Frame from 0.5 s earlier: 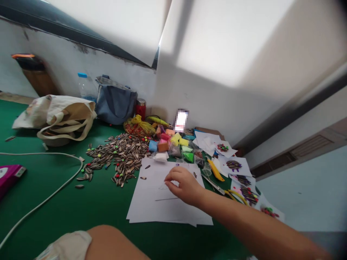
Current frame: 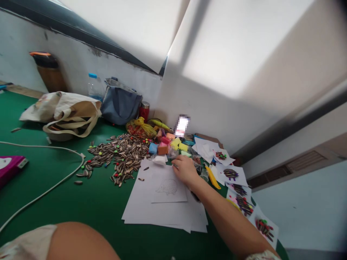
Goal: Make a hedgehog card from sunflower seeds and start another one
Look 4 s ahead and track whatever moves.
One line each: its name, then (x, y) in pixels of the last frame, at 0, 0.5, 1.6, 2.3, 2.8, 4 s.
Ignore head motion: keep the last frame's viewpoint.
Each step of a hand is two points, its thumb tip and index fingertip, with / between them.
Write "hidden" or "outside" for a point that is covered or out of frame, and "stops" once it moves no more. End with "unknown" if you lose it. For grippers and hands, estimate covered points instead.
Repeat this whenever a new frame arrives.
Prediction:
white clay in a clear plastic bag: (159, 160) (158, 158) (163, 176) (162, 178) stops
right hand: (174, 165)/(172, 164) (160, 163)/(160, 157) (159, 181)/(160, 172) (158, 184)/(161, 174) (163, 182)/(159, 178) (160, 181)/(159, 175)

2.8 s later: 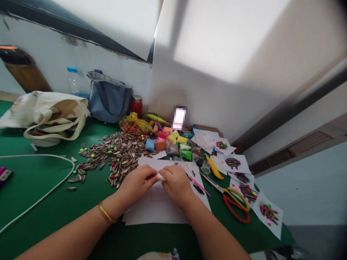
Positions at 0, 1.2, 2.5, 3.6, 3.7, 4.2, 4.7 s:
white clay in a clear plastic bag: (160, 176) (158, 176) (160, 174) (162, 175) (162, 175) (163, 175) (195, 159)
left hand: (158, 177)/(157, 178) (156, 175)/(158, 172) (157, 175)/(160, 171) (156, 174)/(158, 174) (155, 172)/(156, 173) (157, 174)/(157, 177) (151, 163)/(153, 160)
right hand: (162, 180)/(158, 175) (159, 179)/(157, 172) (162, 175)/(160, 171) (158, 180)/(159, 169) (159, 179)/(160, 168) (158, 179)/(159, 169) (194, 162)/(194, 155)

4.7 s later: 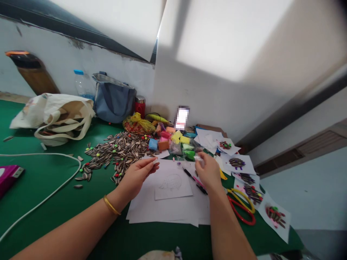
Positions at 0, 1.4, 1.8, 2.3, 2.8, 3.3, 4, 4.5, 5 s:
white clay in a clear plastic bag: (198, 159) (201, 166) stops
small piece of white clay: (156, 160) (162, 175) (163, 173) (162, 175) (163, 175) hidden hidden (164, 175) (163, 174)
left hand: (154, 162)/(156, 159) (164, 174)/(163, 181) (162, 171)/(162, 178) (163, 173)/(161, 180) (163, 174)/(162, 179) stops
right hand: (197, 161)/(197, 155) (160, 180)/(160, 174) (162, 176)/(161, 169) (162, 179)/(160, 175) (162, 178)/(163, 175) (164, 177)/(163, 177) (166, 176)/(162, 174) (165, 175)/(167, 178) (167, 174)/(165, 177)

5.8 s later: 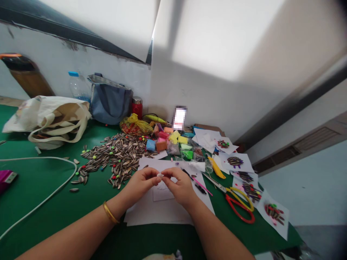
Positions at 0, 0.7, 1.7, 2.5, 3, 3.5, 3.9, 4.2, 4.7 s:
small piece of white clay: (160, 176) (161, 177) (170, 172) (165, 184) (163, 187) stops
left hand: (163, 179)/(160, 179) (162, 179)/(160, 183) (159, 213)/(169, 196) (157, 212)/(165, 195) stops
right hand: (162, 177)/(161, 176) (162, 179)/(162, 178) (171, 173)/(170, 174) (168, 182)/(167, 182) stops

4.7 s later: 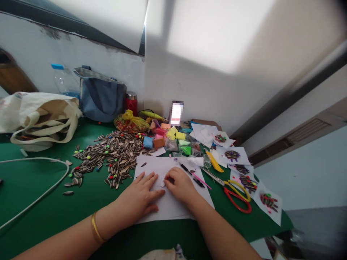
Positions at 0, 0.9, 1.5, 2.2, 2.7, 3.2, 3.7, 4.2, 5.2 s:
right hand: (166, 181)/(165, 182) (165, 180)/(165, 181) (165, 180)/(165, 180) (165, 179)/(164, 180) (167, 178)/(164, 178) (169, 178)/(164, 177) (168, 183)/(160, 179) (169, 182)/(159, 178) (172, 179)/(162, 174)

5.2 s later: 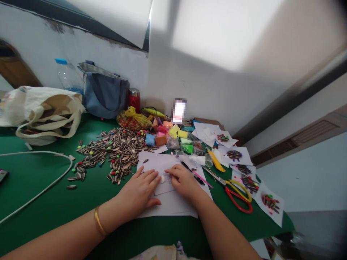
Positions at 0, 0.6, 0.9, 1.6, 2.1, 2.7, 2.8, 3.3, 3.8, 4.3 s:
right hand: (173, 177)/(163, 171) (172, 181)/(161, 177) (172, 181)/(162, 177) (173, 179)/(162, 176) (171, 181)/(161, 177) (174, 178)/(163, 174) (174, 177)/(164, 173) (172, 181)/(162, 178) stops

